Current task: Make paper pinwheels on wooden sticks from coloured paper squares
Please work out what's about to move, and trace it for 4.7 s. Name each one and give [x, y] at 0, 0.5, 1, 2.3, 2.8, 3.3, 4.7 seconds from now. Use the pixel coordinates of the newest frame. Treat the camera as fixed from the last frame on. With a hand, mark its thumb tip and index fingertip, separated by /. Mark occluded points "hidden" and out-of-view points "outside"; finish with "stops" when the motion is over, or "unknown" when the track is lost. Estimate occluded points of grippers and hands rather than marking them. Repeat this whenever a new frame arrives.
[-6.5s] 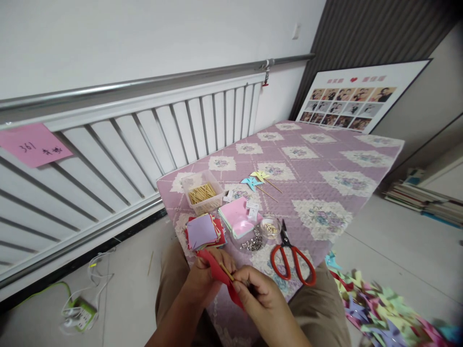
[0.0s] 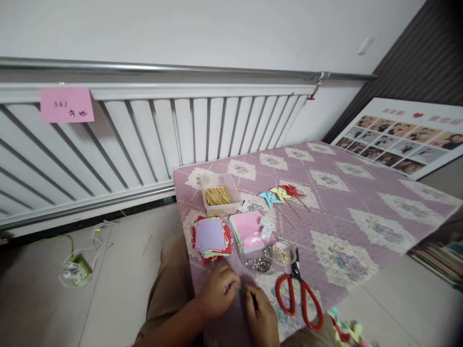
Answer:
lavender paper square: [210, 234] [210, 234] [212, 232] [207, 223] [207, 226] [206, 221] [236, 280]
left hand: [230, 280]/[238, 281] [217, 244]/[215, 229] [217, 248]/[215, 231] [205, 229]/[207, 228] [200, 225]/[203, 231] [197, 228]/[203, 223] [227, 274]/[231, 268]
right hand: [249, 292]/[244, 288] [248, 292]/[242, 289] [248, 292]/[242, 287] [247, 292]/[242, 288] [248, 292]/[243, 288] [247, 291]/[243, 288] [256, 286]/[256, 296]

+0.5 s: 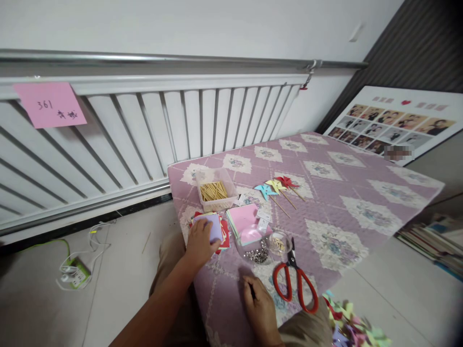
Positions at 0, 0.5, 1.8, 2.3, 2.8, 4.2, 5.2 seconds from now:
lavender paper square: [211, 227] [210, 228] [205, 219] [204, 221] [203, 217] [235, 272] [232, 275]
left hand: [215, 239]/[212, 224] [215, 243]/[213, 226] [202, 225]/[204, 224] [197, 221]/[200, 227] [194, 225]/[200, 219] [226, 267]/[230, 261] [232, 273]/[232, 271]
right hand: [247, 283]/[241, 280] [247, 283]/[241, 279] [246, 283]/[241, 280] [247, 283]/[242, 280] [246, 283]/[242, 279] [255, 278]/[255, 287] [265, 286]/[262, 290]

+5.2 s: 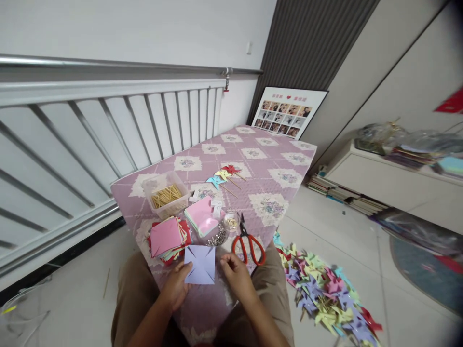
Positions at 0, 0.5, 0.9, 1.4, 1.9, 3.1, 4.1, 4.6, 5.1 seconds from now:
lavender paper square: [200, 264] [201, 265] [200, 266] [198, 267] [196, 270] [204, 281] [200, 277] [192, 270] [193, 269]
red-handled scissors: [245, 238] [244, 237] [246, 239] [249, 251] [259, 290] [235, 287] [232, 281] [220, 322] [216, 330]
left hand: [194, 262]/[195, 260] [196, 263]/[196, 262] [195, 264]/[194, 261] [191, 263]/[193, 262] [189, 265]/[192, 262] [194, 273]/[201, 271] [196, 278]/[200, 267] [191, 272]/[193, 267] [192, 271]/[193, 267]
right hand: [223, 258]/[222, 263] [242, 247]/[241, 240] [246, 253]/[245, 243] [247, 266]/[248, 254] [255, 296]/[250, 285] [220, 295]/[227, 273] [221, 285]/[225, 267] [223, 334]/[211, 318] [218, 343]/[210, 329]

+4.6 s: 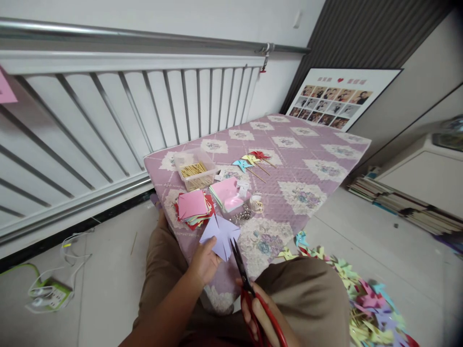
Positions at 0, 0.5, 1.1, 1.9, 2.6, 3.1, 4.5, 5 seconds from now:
lavender paper square: [220, 236] [220, 236] [221, 237] [220, 237] [220, 238] [214, 241] [229, 253] [212, 235]
red-handled scissors: [247, 287] [242, 294] [241, 287] [242, 285] [243, 287] [264, 284] [258, 261] [239, 289]
left hand: [219, 237]/[220, 234] [220, 237]/[220, 235] [220, 238]/[221, 233] [220, 239]/[220, 234] [219, 240]/[221, 235] [209, 240]/[212, 237] [226, 254]/[227, 246] [210, 237]/[209, 233]
right hand: [252, 298]/[236, 283] [245, 305]/[234, 293] [246, 298]/[235, 286] [239, 297]/[235, 288] [239, 298]/[233, 286] [267, 299]/[251, 278] [244, 262]/[250, 248] [240, 295]/[235, 283]

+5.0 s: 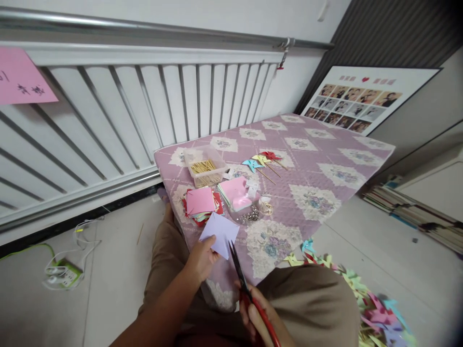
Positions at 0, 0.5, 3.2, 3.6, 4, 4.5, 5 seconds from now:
lavender paper square: [219, 234] [218, 236] [216, 240] [233, 280] [244, 266] [245, 263] [223, 240]
red-handled scissors: [245, 290] [239, 292] [256, 292] [262, 273] [272, 271] [272, 273] [266, 281]
left hand: [218, 236]/[217, 232] [216, 237]/[215, 231] [213, 240]/[215, 235] [222, 267]/[222, 256] [223, 266]/[239, 266] [243, 266]/[243, 259] [225, 244]/[224, 244]
right hand: [246, 297]/[241, 284] [242, 304]/[237, 291] [262, 308]/[247, 283] [253, 281]/[249, 260] [253, 271]/[255, 260] [254, 268]/[260, 256] [266, 287]/[254, 265]

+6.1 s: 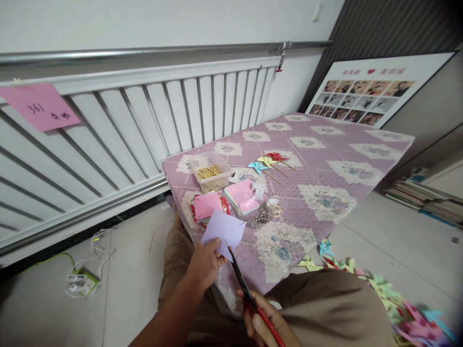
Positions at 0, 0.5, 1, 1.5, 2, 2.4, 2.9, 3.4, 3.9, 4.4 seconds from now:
lavender paper square: [224, 234] [227, 237] [227, 238] [227, 238] [220, 234] [234, 258] [243, 281] [252, 258] [247, 253] [225, 235]
red-handled scissors: [247, 297] [248, 291] [249, 293] [249, 295] [253, 294] [278, 283] [272, 285] [280, 274] [275, 270] [262, 284]
left hand: [222, 239]/[220, 236] [224, 243]/[223, 238] [224, 243]/[224, 239] [225, 244]/[223, 240] [217, 239]/[216, 233] [226, 260]/[231, 252] [237, 276]/[242, 276] [244, 275]/[249, 266] [247, 257]/[246, 252] [225, 239]/[224, 237]
right hand: [262, 306]/[243, 293] [252, 311]/[239, 288] [248, 308]/[237, 286] [248, 309]/[236, 289] [263, 313]/[243, 288] [282, 297]/[264, 268] [254, 288]/[253, 264] [262, 269]/[266, 263] [259, 268]/[262, 255] [270, 298]/[249, 273]

